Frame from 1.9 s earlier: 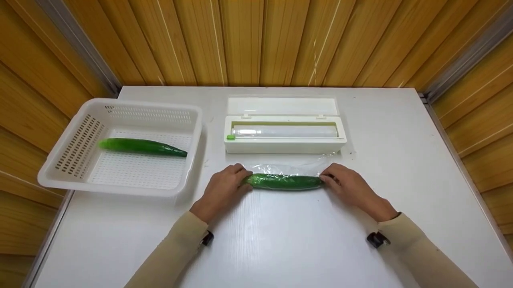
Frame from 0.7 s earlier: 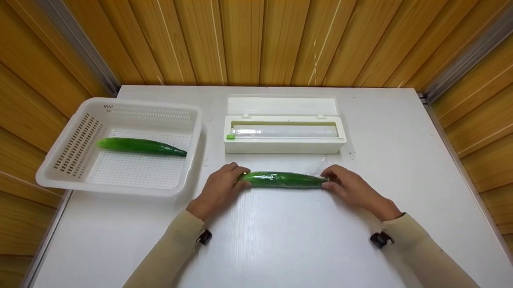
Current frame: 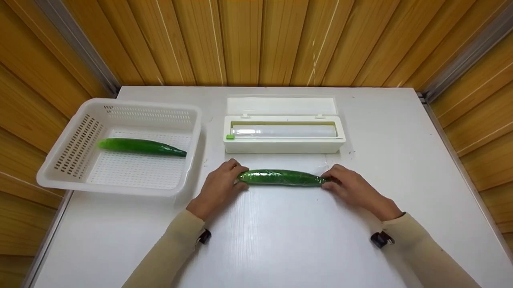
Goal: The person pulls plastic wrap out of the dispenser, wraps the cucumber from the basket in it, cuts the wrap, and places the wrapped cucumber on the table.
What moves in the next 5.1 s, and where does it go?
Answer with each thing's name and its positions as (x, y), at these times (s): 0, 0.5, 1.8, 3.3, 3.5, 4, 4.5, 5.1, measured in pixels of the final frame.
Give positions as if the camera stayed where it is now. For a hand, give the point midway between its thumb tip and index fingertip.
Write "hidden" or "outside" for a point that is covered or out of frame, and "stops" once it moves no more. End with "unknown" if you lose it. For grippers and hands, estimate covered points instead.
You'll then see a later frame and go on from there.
right hand: (326, 185) (327, 172) (327, 180) (328, 183) (329, 182) (330, 180) (336, 178) (339, 174)

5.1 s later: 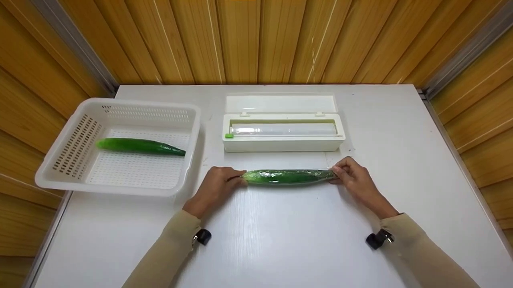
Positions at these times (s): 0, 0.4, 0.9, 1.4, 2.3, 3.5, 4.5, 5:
right hand: (339, 172) (340, 170) (333, 173) (332, 175) (338, 174) (337, 176) (329, 180) (330, 176)

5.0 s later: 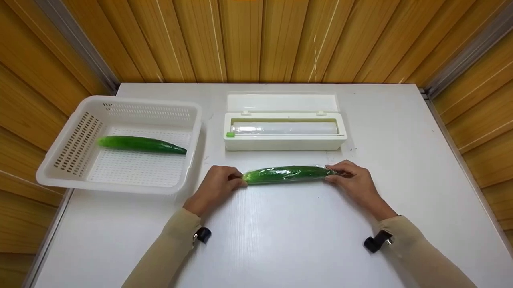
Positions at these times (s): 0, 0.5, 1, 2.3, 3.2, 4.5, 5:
left hand: (251, 185) (251, 186) (251, 185) (253, 183) (249, 172) (254, 180) (251, 178)

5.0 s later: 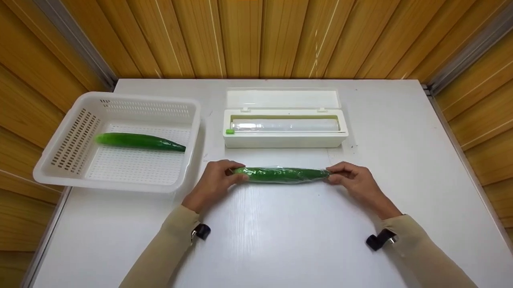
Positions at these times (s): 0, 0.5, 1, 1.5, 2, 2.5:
left hand: (251, 176) (249, 174) (244, 172) stops

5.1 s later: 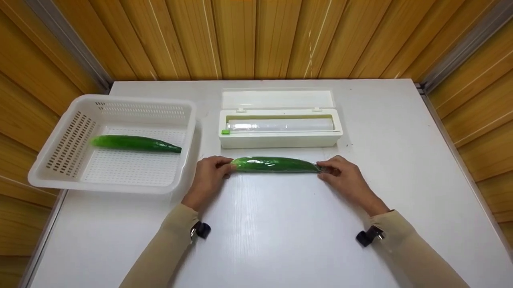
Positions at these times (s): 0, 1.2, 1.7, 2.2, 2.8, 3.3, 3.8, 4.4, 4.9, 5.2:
green cucumber in plastic wrap: (276, 165) (274, 165) (276, 166) (275, 168) (276, 166) (282, 166) (289, 166) (309, 163) (332, 159) (344, 157)
left hand: (240, 167) (236, 172) (236, 173) (235, 174) (236, 167) (245, 171) (251, 173) (271, 170) (295, 167) (306, 165)
right hand: (322, 173) (324, 172) (326, 174) (325, 176) (320, 174) (327, 173) (333, 171) (352, 167) (373, 162) (384, 159)

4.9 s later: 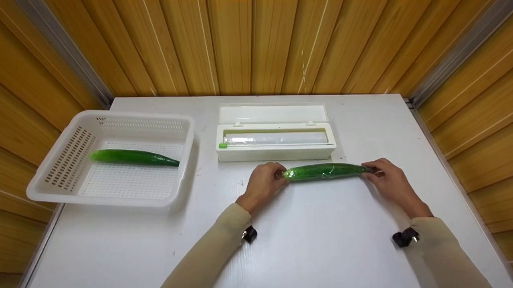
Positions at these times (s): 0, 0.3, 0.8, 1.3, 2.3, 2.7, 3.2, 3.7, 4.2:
green cucumber in plastic wrap: (326, 171) (338, 169) (348, 168) (363, 167) (381, 164) stops
left hand: (290, 179) (302, 177) (312, 176) (329, 175) (349, 173) (349, 174) (336, 172) (308, 162) (278, 149)
right hand: (367, 174) (377, 171) (387, 168) (403, 166) (422, 166) (421, 167) (425, 163) (400, 150) (367, 147)

